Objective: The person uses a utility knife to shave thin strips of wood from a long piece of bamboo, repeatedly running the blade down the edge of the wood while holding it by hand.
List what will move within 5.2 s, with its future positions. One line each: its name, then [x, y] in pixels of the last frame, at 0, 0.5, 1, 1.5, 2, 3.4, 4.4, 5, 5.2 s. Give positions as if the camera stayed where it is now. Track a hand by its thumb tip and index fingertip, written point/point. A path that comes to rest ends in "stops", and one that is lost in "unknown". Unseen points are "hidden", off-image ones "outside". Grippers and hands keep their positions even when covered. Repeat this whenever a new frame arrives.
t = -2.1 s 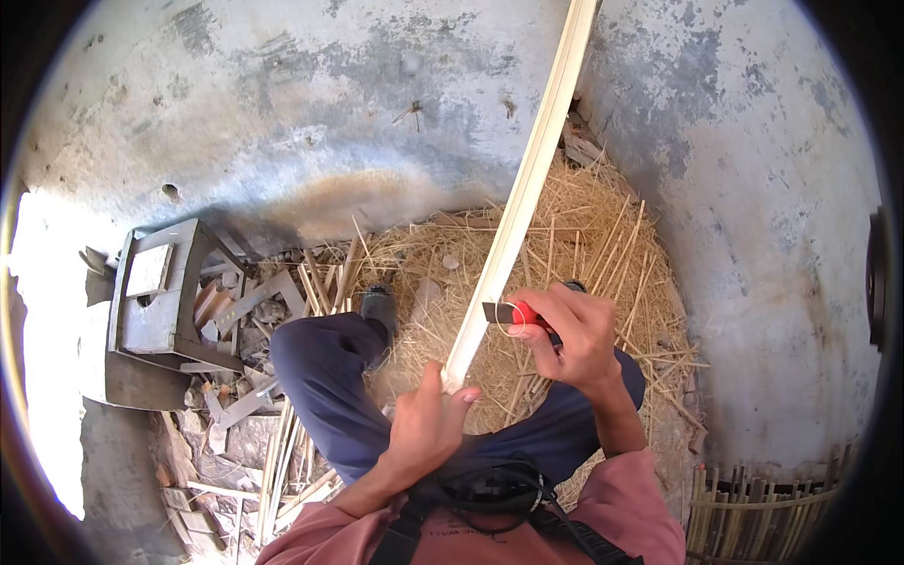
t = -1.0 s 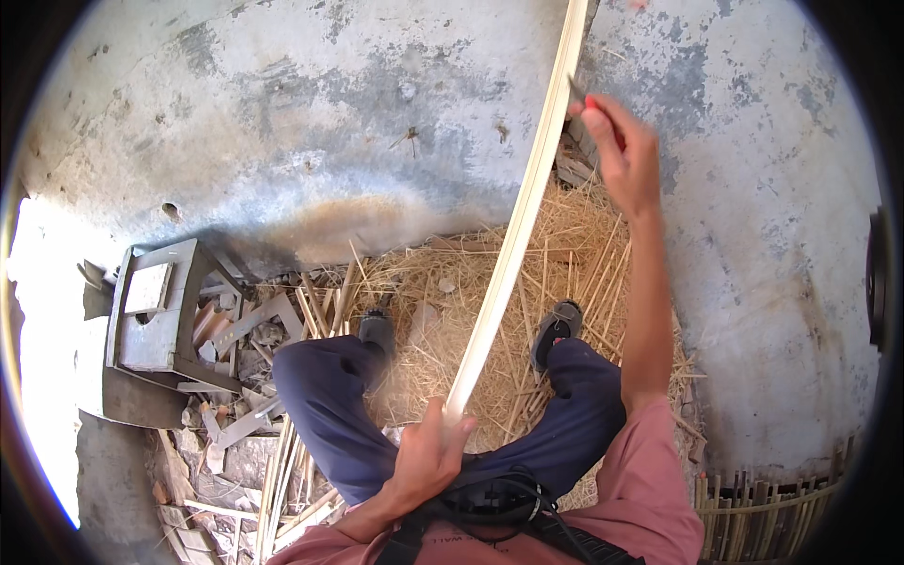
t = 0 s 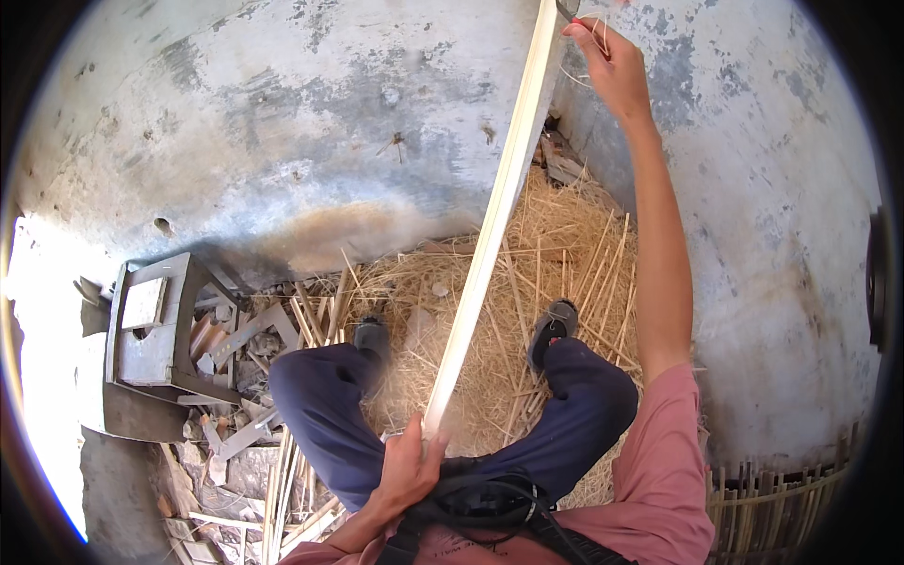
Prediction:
long pale bamboo strip: [501, 201] [519, 200] [527, 211] [523, 231] [529, 225] [522, 214] [567, 207] [529, 202] [505, 218]
red utility knife: [582, 24] [608, 109] [600, 229] [480, 422] [472, 419] [484, 380] [639, 123] [541, 322] [544, 313]
left hand: [442, 432]/[429, 423] [443, 428]/[441, 420] [461, 440]/[452, 417] [484, 451]/[453, 411] [483, 437]/[455, 408] [458, 418]/[434, 405] [432, 435]/[419, 445] [433, 432]/[414, 420] [462, 431]/[428, 402]
right hand: [574, 27]/[566, 30] [619, 81]/[584, 87] [594, 226]/[597, 229] [468, 435]/[471, 410] [467, 427]/[466, 405] [474, 389]/[481, 363] [633, 123]/[620, 127] [530, 322]/[534, 312] [523, 322]/[521, 298]

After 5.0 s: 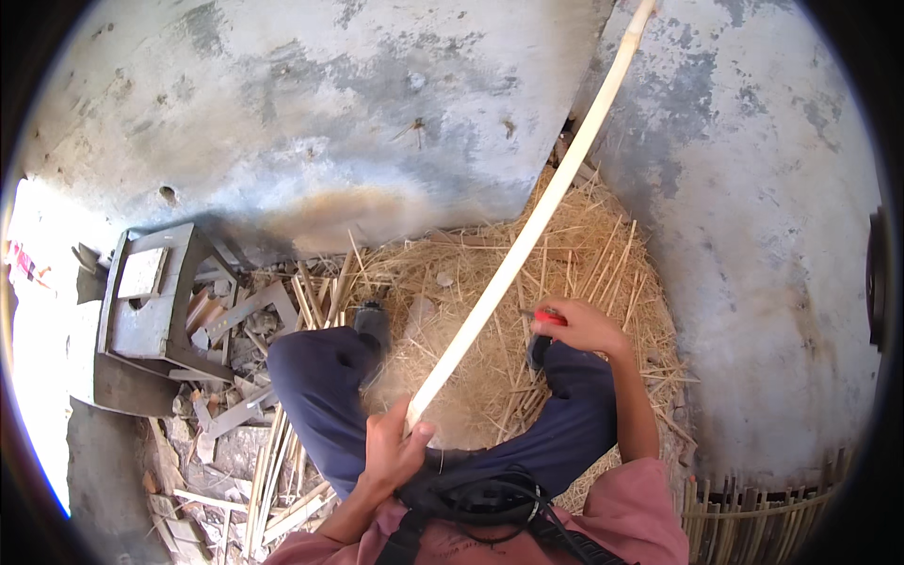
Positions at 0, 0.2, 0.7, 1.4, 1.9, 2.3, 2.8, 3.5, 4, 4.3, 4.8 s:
long pale bamboo strip: [552, 198] [527, 211] [543, 207] [540, 208] [544, 209] [539, 206] [535, 205] [537, 198] [542, 189] [545, 202] [585, 206]
red utility knife: [549, 318] [556, 309] [501, 381] [550, 347] [473, 396] [471, 394] [476, 389] [479, 381] [480, 379] [541, 299] [597, 280]
left hand: [439, 420]/[419, 407] [469, 422]/[435, 389] [485, 421]/[451, 380] [489, 424]/[446, 407] [489, 413]/[463, 395] [479, 406]/[455, 383] [483, 401]/[449, 381] [476, 390]/[439, 389] [473, 396]/[436, 380] [461, 409]/[435, 408] [454, 407]/[434, 403]
right hand: [539, 317]/[543, 307] [535, 316]/[534, 292] [464, 403]/[460, 374] [528, 356]/[537, 332] [464, 410]/[466, 386] [458, 409]/[465, 380] [468, 399]/[472, 372] [468, 392]/[473, 363] [475, 386]/[478, 360] [534, 306]/[537, 285] [591, 284]/[572, 262]

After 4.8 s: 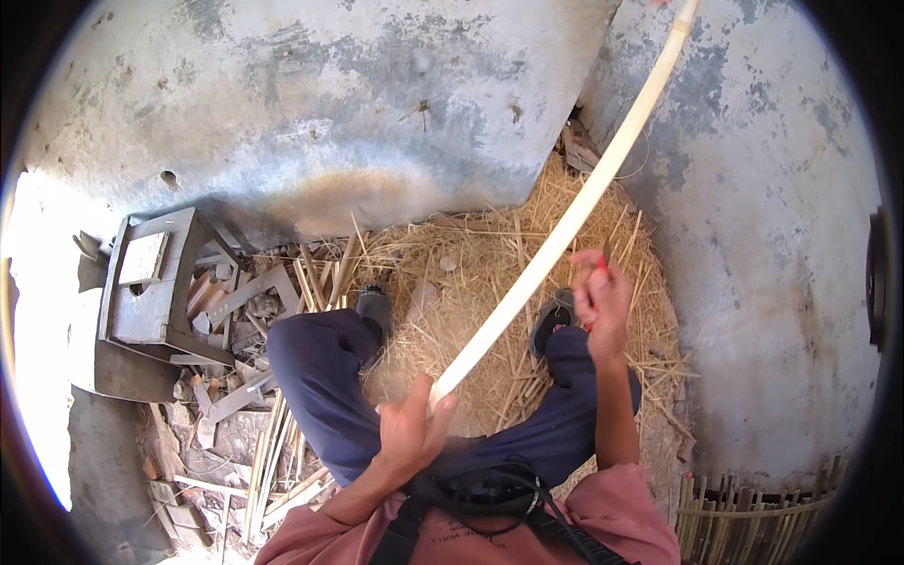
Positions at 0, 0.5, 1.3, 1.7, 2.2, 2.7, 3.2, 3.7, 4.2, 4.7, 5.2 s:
long pale bamboo strip: [590, 192] [575, 193] [550, 195] [551, 195] [554, 192] [557, 189] [567, 190] [574, 193] [569, 197] [568, 192] [567, 185]
red utility knife: [602, 268] [564, 294] [487, 374] [487, 376] [488, 378] [498, 364] [509, 363] [505, 375] [501, 383] [503, 380] [504, 367]
left hand: [453, 397]/[433, 392] [472, 372]/[451, 372] [503, 398]/[454, 350] [501, 397]/[456, 350] [498, 395]/[458, 352] [498, 385]/[459, 350] [504, 399]/[462, 360] [506, 401]/[462, 359] [503, 407]/[462, 365] [503, 400]/[458, 366] [511, 386]/[460, 369]
right hand: [596, 272]/[576, 249] [519, 285]/[523, 253] [473, 388]/[481, 362] [474, 391]/[483, 362] [471, 390]/[484, 363] [479, 372]/[493, 351] [488, 374]/[501, 350] [489, 387]/[497, 361] [486, 392]/[500, 362] [486, 383]/[502, 358] [482, 376]/[500, 346]

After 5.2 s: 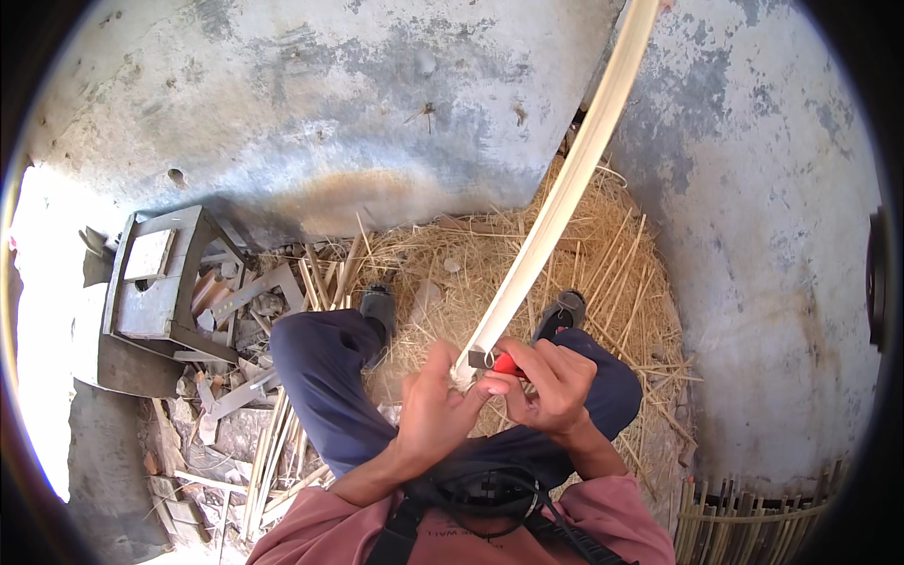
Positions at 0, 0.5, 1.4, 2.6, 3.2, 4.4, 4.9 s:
long pale bamboo strip: [569, 186] [562, 174] [547, 171] [519, 151] [499, 163] [517, 181] [517, 196]
red utility knife: [504, 364] [502, 362] [549, 259] [588, 53] [578, 57] [582, 185] [571, 209]
left hand: [512, 383]/[462, 366] [509, 390]/[460, 366] [472, 404]/[443, 385] [428, 421]/[407, 414] [408, 414]/[398, 408] [356, 414]/[347, 431] [300, 372]/[274, 352]
right hand: [483, 373]/[502, 343] [480, 372]/[501, 335] [530, 264]/[539, 238] [577, 52]/[580, 53] [577, 57]/[570, 68] [569, 155]/[549, 152] [531, 191]/[527, 194]

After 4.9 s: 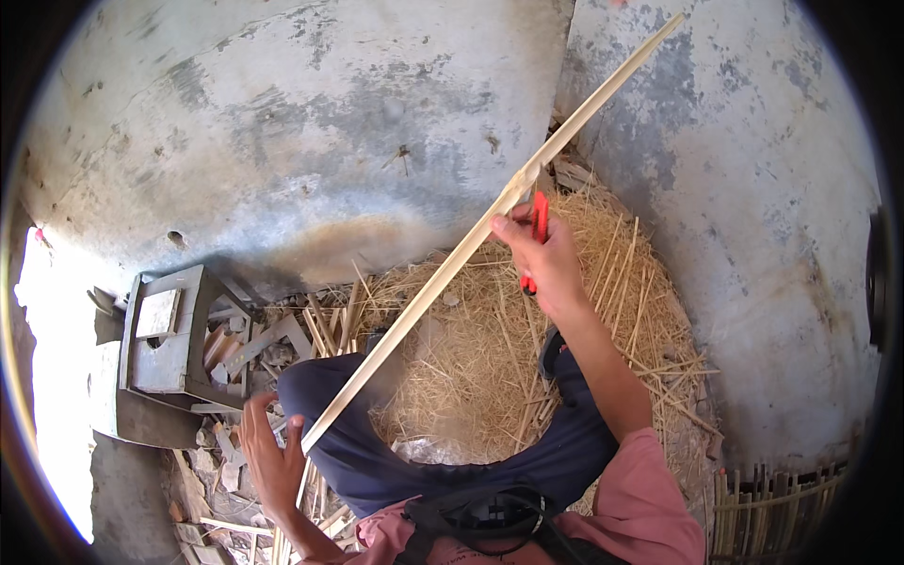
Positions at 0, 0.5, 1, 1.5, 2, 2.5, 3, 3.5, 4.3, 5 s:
long pale bamboo strip: [483, 229] [459, 247] [486, 267] [476, 269] [475, 275] [465, 265] [483, 273] [483, 277] [487, 272] [482, 278]
red utility knife: [538, 233] [486, 282] [512, 307] [522, 299] [497, 333] [500, 344] [493, 325] [491, 326] [491, 317] [489, 317]
left hand: [305, 414]/[280, 399] [439, 326]/[434, 306] [450, 332]/[453, 325] [449, 333]/[449, 345] [485, 357]/[455, 340] [492, 362]/[444, 339] [495, 356]/[462, 340] [490, 346]/[462, 332] [489, 336]/[473, 328] [486, 330]/[460, 333]
right hand: [495, 222]/[494, 225] [450, 299]/[450, 292] [477, 317]/[471, 313] [514, 307]/[496, 303] [491, 342]/[485, 319] [492, 355]/[492, 329] [482, 341]/[488, 315] [483, 338]/[490, 313] [481, 330]/[488, 311] [482, 327]/[487, 307]

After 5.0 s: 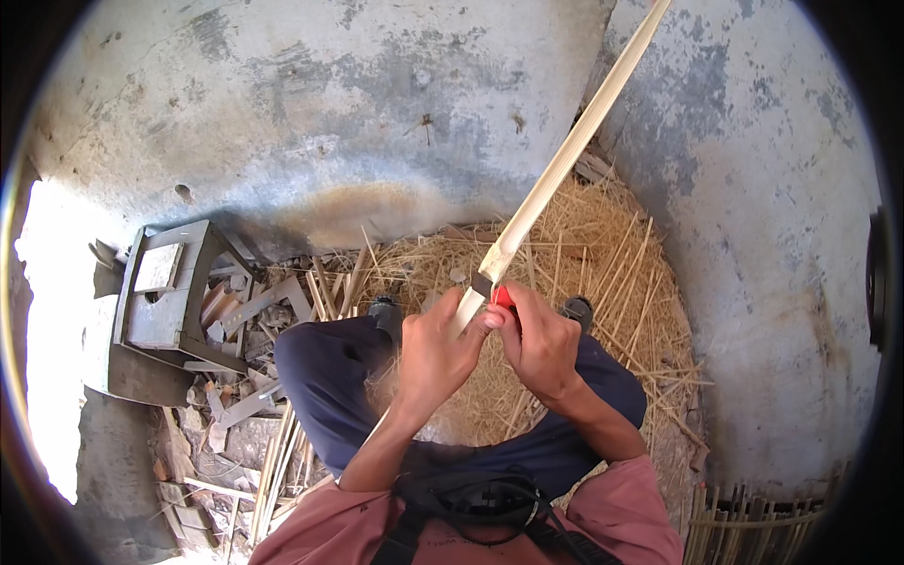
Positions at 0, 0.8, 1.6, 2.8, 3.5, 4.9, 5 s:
long pale bamboo strip: [500, 256] [499, 254] [496, 256] [506, 255] [536, 250] [513, 261] [513, 263]
red utility knife: [503, 297] [507, 288] [504, 293] [522, 286] [563, 247] [531, 306] [539, 303]
left hand: [498, 310]/[471, 310] [493, 311]/[473, 307] [502, 307]/[481, 300] [507, 310]/[477, 323] [520, 305]/[507, 304] [490, 305]/[490, 314] [492, 308]/[494, 319]
right hand: [494, 307]/[502, 286] [499, 300]/[504, 275] [503, 303]/[511, 288] [512, 296]/[520, 272] [546, 261]/[557, 245] [507, 299]/[514, 289] [507, 300]/[515, 290]

